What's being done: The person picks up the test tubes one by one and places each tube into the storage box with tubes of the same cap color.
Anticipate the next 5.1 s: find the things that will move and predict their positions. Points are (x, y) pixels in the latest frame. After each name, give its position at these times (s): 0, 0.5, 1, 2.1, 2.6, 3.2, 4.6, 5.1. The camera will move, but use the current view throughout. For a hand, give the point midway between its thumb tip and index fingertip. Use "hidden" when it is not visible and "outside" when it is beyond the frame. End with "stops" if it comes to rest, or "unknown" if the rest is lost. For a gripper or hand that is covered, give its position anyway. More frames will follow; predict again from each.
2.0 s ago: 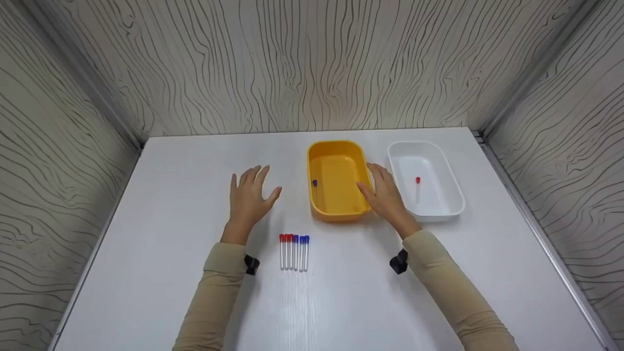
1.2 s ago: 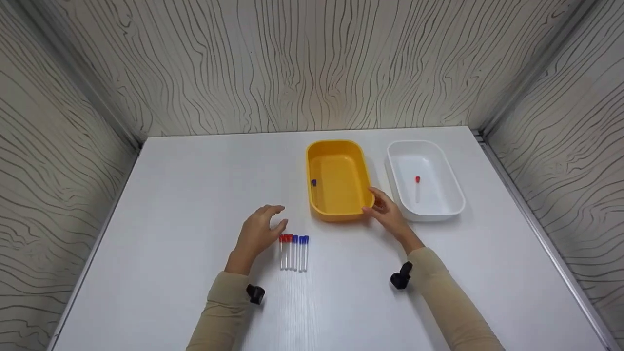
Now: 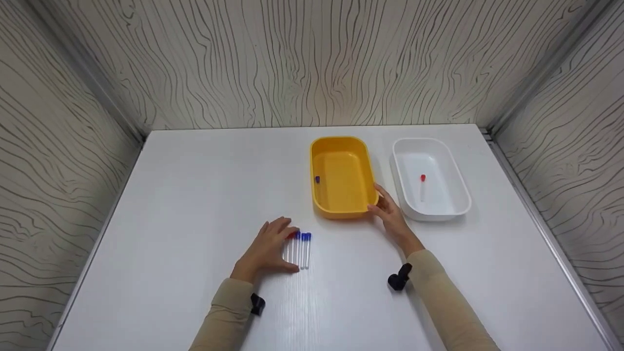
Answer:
blue-capped test tube: (297, 250) (301, 236) (307, 209) (324, 187) (323, 197) stops
left hand: (307, 256) (310, 244) (317, 217) (332, 195) unknown

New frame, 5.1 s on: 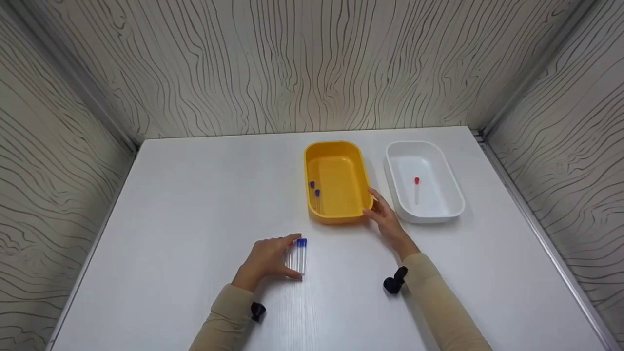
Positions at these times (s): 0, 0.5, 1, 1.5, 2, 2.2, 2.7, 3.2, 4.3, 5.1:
blue-capped test tube: (298, 256) (299, 257) (299, 255) (300, 245) (303, 235) (305, 230) (312, 219) (319, 206) (324, 192) (332, 193)
left hand: (310, 264) (309, 264) (309, 264) (310, 254) (313, 243) (315, 238) (321, 227) (327, 214) (333, 201) (341, 202)

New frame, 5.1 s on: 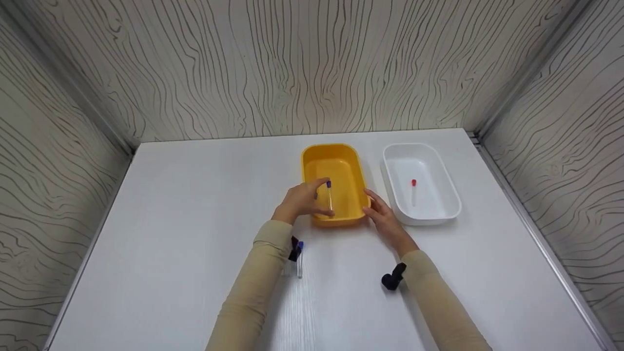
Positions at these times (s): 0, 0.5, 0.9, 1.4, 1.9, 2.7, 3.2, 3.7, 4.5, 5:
blue-capped test tube: (330, 196) (330, 209) stops
blue-capped test tube: (300, 259) (300, 259) (300, 259) (300, 259) (300, 259) (300, 259) (301, 261) (300, 259) (299, 241) (304, 226)
left hand: (339, 205) (338, 205) (336, 205) (325, 221) (317, 242) (311, 264) (311, 267) (310, 266) (310, 248) (314, 234)

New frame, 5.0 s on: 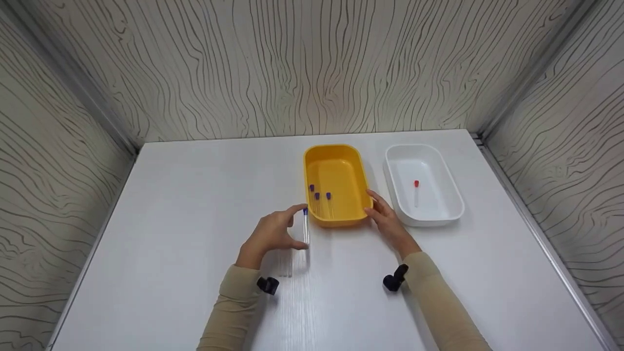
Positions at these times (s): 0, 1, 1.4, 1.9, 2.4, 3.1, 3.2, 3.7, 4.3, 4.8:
blue-capped test tube: (306, 226) (322, 207) (325, 199) (324, 198) (325, 198) (322, 208) stops
left hand: (316, 234) (330, 215) (334, 207) (335, 206) (335, 206) (334, 208) (333, 208) (319, 221) (305, 238) (300, 252)
right hand: (374, 207) (373, 207) (373, 207) (373, 208) (373, 207) (373, 207) (374, 207) (374, 211) (392, 223) (440, 222)

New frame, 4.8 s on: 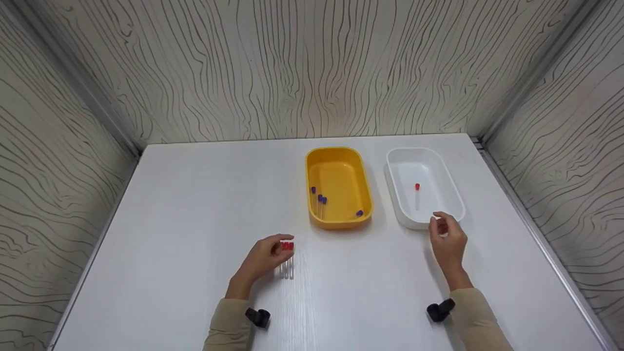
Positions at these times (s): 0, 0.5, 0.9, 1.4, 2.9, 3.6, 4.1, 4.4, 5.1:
red-capped test tube: (282, 263) (282, 263) (282, 263) (281, 260) (282, 255) (296, 236) (322, 222) (338, 217) (369, 212)
white plastic storage box: (425, 188) (425, 188) (424, 188) (420, 188) (405, 188) stops
left hand: (301, 254) (296, 264) (293, 267) (292, 268) (293, 264) (306, 244) (331, 231) (347, 227) (379, 220)
right hand: (440, 225) (466, 225) (465, 220) (458, 216) (442, 214) stops

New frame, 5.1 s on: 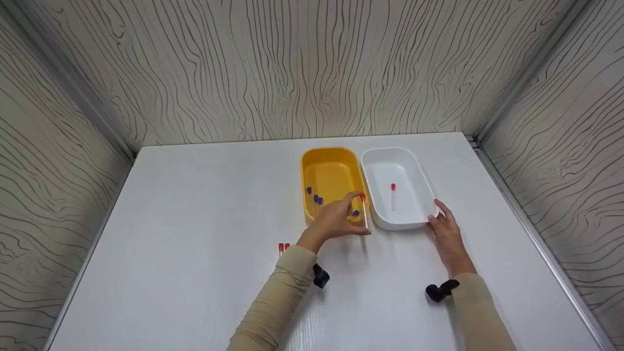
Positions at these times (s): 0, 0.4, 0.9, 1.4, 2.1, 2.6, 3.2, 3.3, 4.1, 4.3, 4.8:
red-capped test tube: (365, 212) (375, 208) (379, 200) (378, 200) (392, 208) stops
left hand: (375, 220) (384, 216) (388, 208) (387, 210) (387, 213) (384, 222) (362, 232) (356, 232) (311, 241) (303, 243) (294, 258)

